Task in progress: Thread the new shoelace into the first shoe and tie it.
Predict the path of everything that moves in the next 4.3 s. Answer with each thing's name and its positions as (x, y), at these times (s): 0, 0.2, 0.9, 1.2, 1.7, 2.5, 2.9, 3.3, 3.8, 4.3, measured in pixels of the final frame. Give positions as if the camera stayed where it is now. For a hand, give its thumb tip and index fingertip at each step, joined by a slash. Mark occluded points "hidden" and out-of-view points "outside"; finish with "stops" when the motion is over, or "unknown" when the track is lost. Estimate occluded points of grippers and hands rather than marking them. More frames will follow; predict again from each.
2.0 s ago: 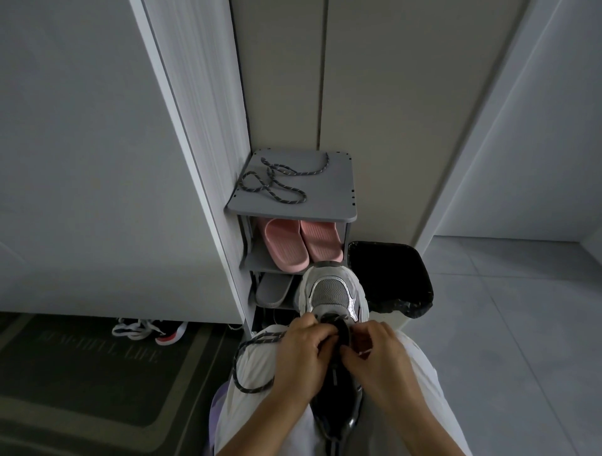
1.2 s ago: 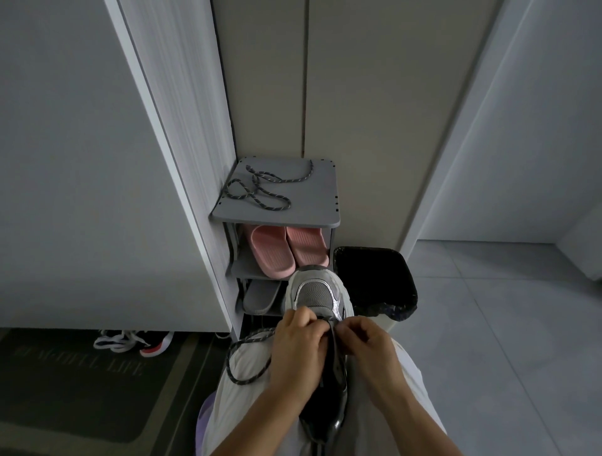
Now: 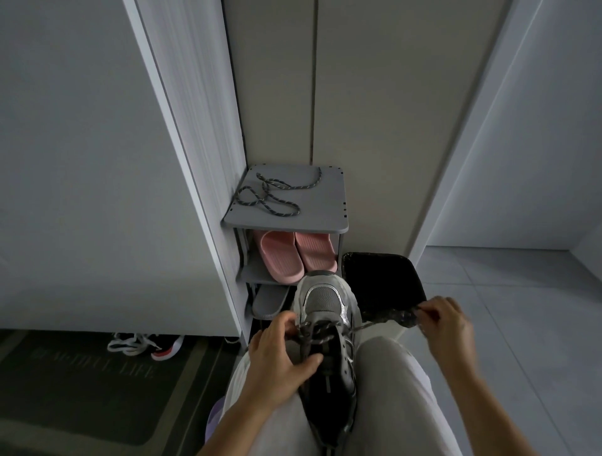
dark speckled shoelace: (362, 325) (362, 334) (322, 331) (353, 329) (364, 329) (365, 374) (366, 373) (334, 308) (324, 314) (323, 331)
left hand: (327, 360)/(304, 313) (299, 322)/(299, 331) (304, 337)/(305, 337) (294, 335)/(295, 338) (342, 407)/(329, 358) (324, 369)/(311, 338) (313, 323)/(313, 338) (317, 280)/(317, 283) (310, 308)/(310, 304) (308, 337)/(311, 333)
right hand: (418, 316)/(418, 315) (393, 335)/(402, 324) (344, 322)/(345, 337) (403, 309)/(413, 321) (417, 299)/(416, 301) (368, 308)/(351, 306) (356, 308)/(344, 314) (354, 326)/(344, 331) (339, 317)/(334, 311) (340, 331)/(340, 331)

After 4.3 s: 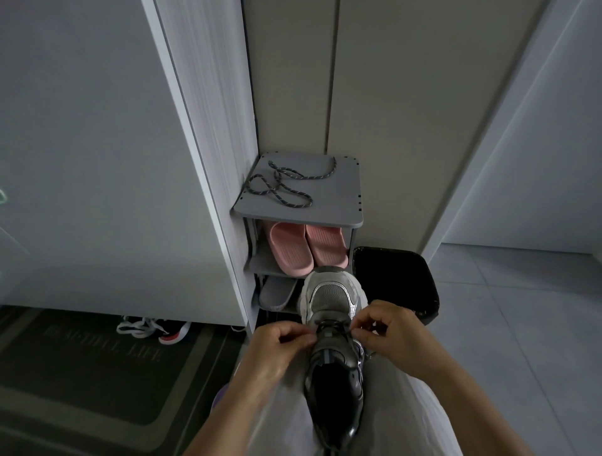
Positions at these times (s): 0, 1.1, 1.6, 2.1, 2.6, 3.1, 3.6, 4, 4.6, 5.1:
gray and white sneaker: (334, 354) (331, 354) (331, 355) (332, 360) (332, 358) (332, 358) (327, 355) (329, 359) (332, 366) (332, 368)
dark speckled shoelace: (333, 330) (298, 335) (302, 346) (315, 335) (303, 345) (313, 314) (318, 328) (323, 339) (331, 345) (333, 343)
left hand: (316, 335)/(319, 332) (274, 319)/(275, 309) (282, 352)/(279, 360) (308, 302)/(309, 305) (309, 325)/(312, 327) (329, 312)/(329, 280) (313, 327)/(321, 325) (309, 344)/(314, 345) (314, 346)/(309, 355) (319, 350)/(308, 359)
right hand: (351, 331)/(350, 332) (346, 325)/(342, 316) (349, 316)/(338, 313) (326, 359)/(320, 352) (346, 278)/(341, 285) (311, 292)/(317, 296) (318, 361)/(322, 345) (325, 385)/(325, 367) (339, 367)/(336, 364) (336, 363)/(333, 358)

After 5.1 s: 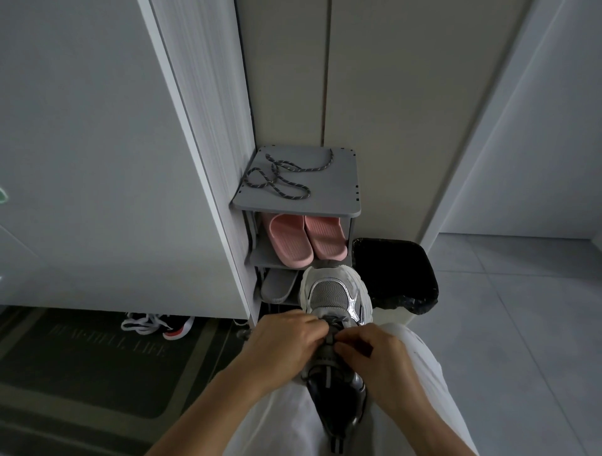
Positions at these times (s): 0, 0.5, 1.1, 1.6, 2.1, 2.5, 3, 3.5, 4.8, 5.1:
dark speckled shoelace: (334, 328) (353, 321) (331, 316) (340, 319) (332, 315) (335, 319) (320, 326) (332, 321) (302, 324) (303, 303)
left hand: (321, 334)/(311, 344) (302, 336)/(291, 303) (299, 327)/(311, 325) (294, 316)/(294, 319) (339, 345)/(340, 315) (337, 380)/(349, 345) (319, 362)/(319, 335) (305, 351)/(308, 344) (286, 289)/(292, 282) (241, 227)/(257, 224)
right hand: (337, 348)/(334, 342) (450, 311)/(441, 316) (353, 308)/(363, 339) (407, 307)/(404, 316) (339, 366)/(347, 324) (355, 361)/(354, 338) (313, 359)/(318, 304) (339, 338)/(348, 314) (373, 302)/(369, 302) (339, 332)/(353, 329)

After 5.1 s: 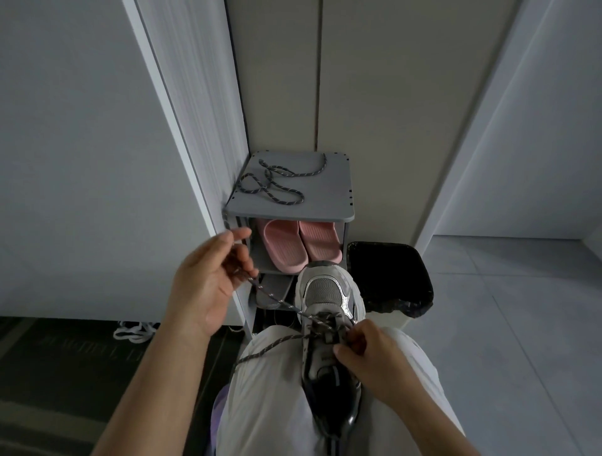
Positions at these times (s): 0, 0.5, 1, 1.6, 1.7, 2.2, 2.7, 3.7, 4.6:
gray and white sneaker: (329, 350) (342, 353) (340, 352) (344, 353) (343, 353) (332, 351) stops
dark speckled shoelace: (296, 310) (290, 339) (331, 328) (329, 324) (328, 323) (360, 330) (329, 327) (334, 327) (327, 326)
left hand: (233, 235)/(250, 232) (351, 354)/(344, 358) (340, 337)/(338, 333) (345, 351)/(341, 347) (343, 348)/(341, 344) (293, 314)/(290, 309) (308, 328)/(308, 346) (295, 320)/(293, 330) (337, 300)/(325, 294)
right hand: (334, 338)/(348, 335) (353, 346)/(347, 339) (355, 344)/(351, 337) (353, 344)/(349, 335) (352, 342)/(345, 333) (467, 303)/(465, 300) (349, 322)/(351, 338) (394, 311)/(397, 341) (318, 318)/(314, 297)

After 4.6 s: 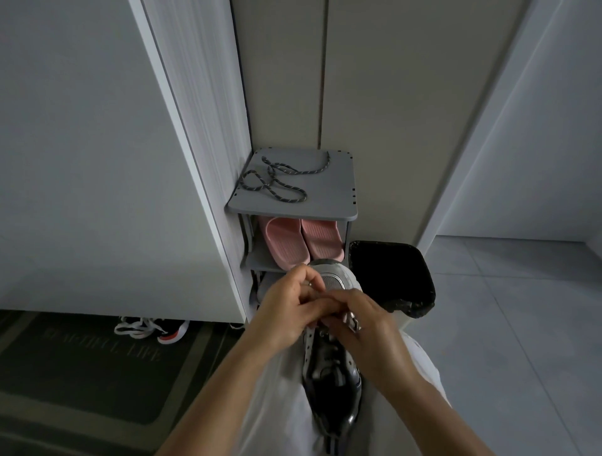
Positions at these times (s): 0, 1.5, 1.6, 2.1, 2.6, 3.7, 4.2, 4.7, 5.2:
gray and white sneaker: (331, 352) (319, 349) (319, 350) (330, 349) stops
dark speckled shoelace: (329, 325) (318, 320) (318, 320) (293, 329) (327, 324) (328, 324) (332, 321) (332, 325) (349, 315)
left hand: (339, 300)/(327, 294) (297, 348)/(309, 332) (304, 346)/(310, 330) (189, 309)/(190, 307) (305, 330)/(308, 309) (310, 327)/(306, 328) (319, 366)/(312, 365) (294, 337)/(296, 332) (337, 295)/(340, 287)
right hand: (319, 317)/(316, 296) (319, 336)/(325, 348) (320, 336)/(323, 347) (373, 319)/(367, 317) (354, 336)/(351, 331) (348, 320)/(356, 329) (358, 318)/(362, 330) (374, 294)/(368, 297) (373, 296)/(365, 318)

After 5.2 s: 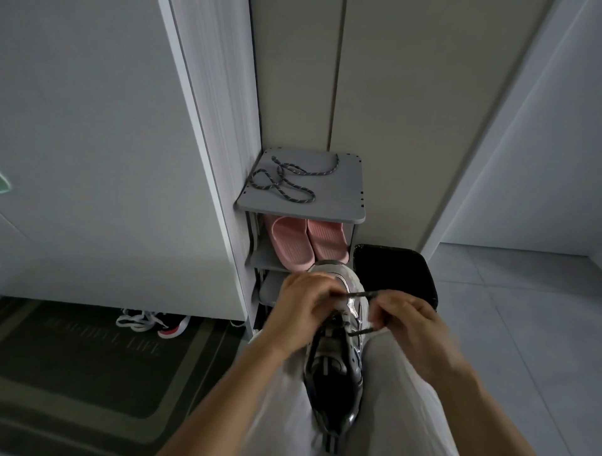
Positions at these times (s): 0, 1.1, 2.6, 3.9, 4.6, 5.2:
gray and white sneaker: (334, 352) (333, 353) (321, 351) (329, 347) (330, 350) (333, 349)
dark speckled shoelace: (356, 316) (338, 322) (319, 319) (295, 342) (299, 345) (330, 327)
left hand: (344, 295)/(347, 288) (328, 321)/(332, 315) (300, 348)/(316, 337) (225, 332)/(225, 319) (269, 357)/(272, 357) (321, 301)/(312, 300)
right hand: (380, 298)/(372, 320) (350, 313)/(348, 290) (317, 351)/(323, 357) (336, 341)/(352, 326) (336, 349)/(337, 333) (355, 343)/(352, 334)

